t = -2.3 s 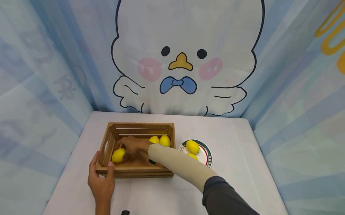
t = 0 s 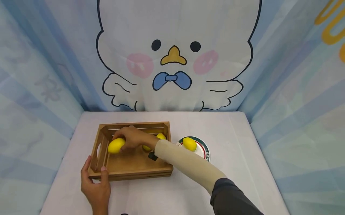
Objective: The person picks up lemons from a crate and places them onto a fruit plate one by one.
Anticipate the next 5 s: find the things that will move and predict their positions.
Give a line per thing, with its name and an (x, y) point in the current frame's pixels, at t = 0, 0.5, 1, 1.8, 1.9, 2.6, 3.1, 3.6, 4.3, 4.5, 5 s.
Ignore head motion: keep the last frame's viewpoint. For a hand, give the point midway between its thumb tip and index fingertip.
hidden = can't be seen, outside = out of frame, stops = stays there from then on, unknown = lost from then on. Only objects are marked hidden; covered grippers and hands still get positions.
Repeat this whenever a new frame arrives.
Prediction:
yellow lemon: (116, 146) (115, 142) (117, 139) (130, 131) (133, 129) (152, 117) (163, 115) (174, 117) (186, 124) (189, 125) (194, 131)
right hand: (118, 145) (118, 141) (119, 139) (133, 131) (135, 129) (154, 117) (165, 116) (175, 117) (188, 124) (190, 125) (196, 131)

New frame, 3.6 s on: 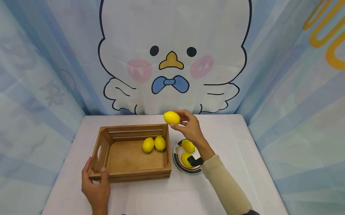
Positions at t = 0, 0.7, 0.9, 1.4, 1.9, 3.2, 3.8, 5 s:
yellow lemon: (172, 118) (181, 125) (183, 126) (189, 131) (192, 137) (214, 153) (209, 153) (205, 154)
right hand: (173, 118) (186, 125) (188, 127) (194, 132) (195, 138) (204, 148) (202, 150) (202, 150)

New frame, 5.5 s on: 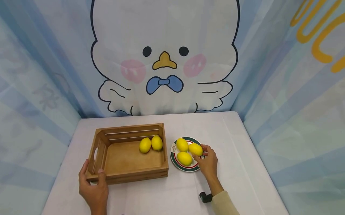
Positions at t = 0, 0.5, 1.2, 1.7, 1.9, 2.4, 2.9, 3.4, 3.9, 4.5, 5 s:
right hand: (198, 149) (200, 143) (187, 137) (183, 137) (181, 138) (177, 138) (174, 138) (171, 140) (170, 144) (170, 142) (164, 139)

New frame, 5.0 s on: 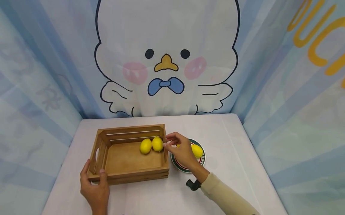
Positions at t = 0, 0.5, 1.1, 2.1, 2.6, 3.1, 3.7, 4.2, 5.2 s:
right hand: (165, 140) (164, 140) (163, 141) (161, 143) (162, 143) (157, 148) (152, 152) (151, 153) (141, 144)

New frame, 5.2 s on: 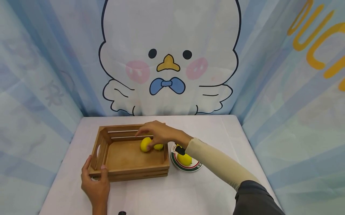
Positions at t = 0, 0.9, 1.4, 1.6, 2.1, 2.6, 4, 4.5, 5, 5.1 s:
yellow lemon: (146, 145) (146, 145) (146, 145) (147, 144) (147, 144) (141, 146) (140, 151) (134, 146) (135, 140) (137, 139)
right hand: (142, 142) (138, 141) (139, 141) (139, 142) (140, 144) (138, 142) (139, 153) (135, 148) (134, 144) (136, 143)

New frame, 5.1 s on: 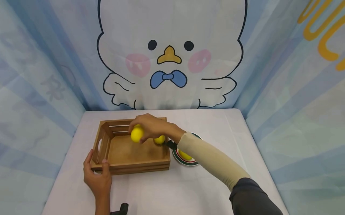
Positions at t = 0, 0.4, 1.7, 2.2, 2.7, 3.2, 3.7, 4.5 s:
yellow lemon: (137, 134) (144, 129) (181, 130) (190, 140) (195, 148) (199, 153) (199, 155) (197, 156)
right hand: (136, 138) (142, 132) (179, 130) (189, 138) (194, 146) (199, 150) (198, 152) (196, 153)

